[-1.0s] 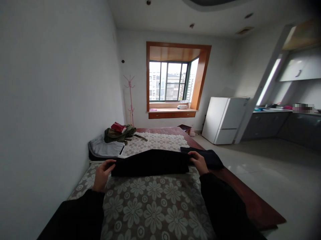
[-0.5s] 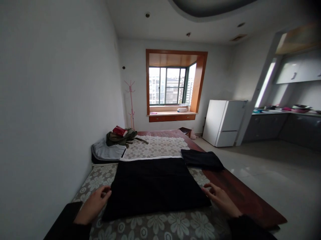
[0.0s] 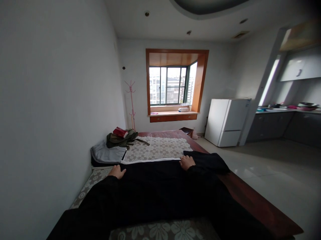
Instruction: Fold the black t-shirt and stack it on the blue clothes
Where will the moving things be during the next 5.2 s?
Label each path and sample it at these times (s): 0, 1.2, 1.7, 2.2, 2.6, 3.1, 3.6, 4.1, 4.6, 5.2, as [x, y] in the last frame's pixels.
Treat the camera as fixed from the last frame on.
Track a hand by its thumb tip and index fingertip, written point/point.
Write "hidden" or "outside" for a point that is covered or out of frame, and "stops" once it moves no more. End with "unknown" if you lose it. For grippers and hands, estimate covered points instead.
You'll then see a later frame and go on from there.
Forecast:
black t-shirt with red print: [154, 189] [159, 229] [159, 229] [159, 229] [159, 221] [159, 220] [159, 222] [157, 214] [157, 206] [158, 207]

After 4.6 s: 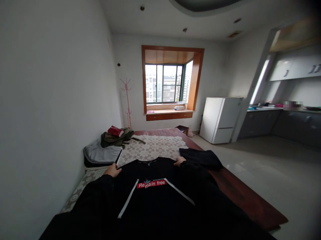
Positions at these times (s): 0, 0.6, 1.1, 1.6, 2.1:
left hand: [121, 168]/[119, 168] [119, 159]/[119, 159] [124, 167]/[127, 163] [141, 168]/[137, 164] [148, 171]/[148, 164]
right hand: [173, 159]/[175, 158] [171, 153]/[171, 153] [168, 163]/[168, 156] [157, 166]/[159, 159] [150, 170]/[149, 163]

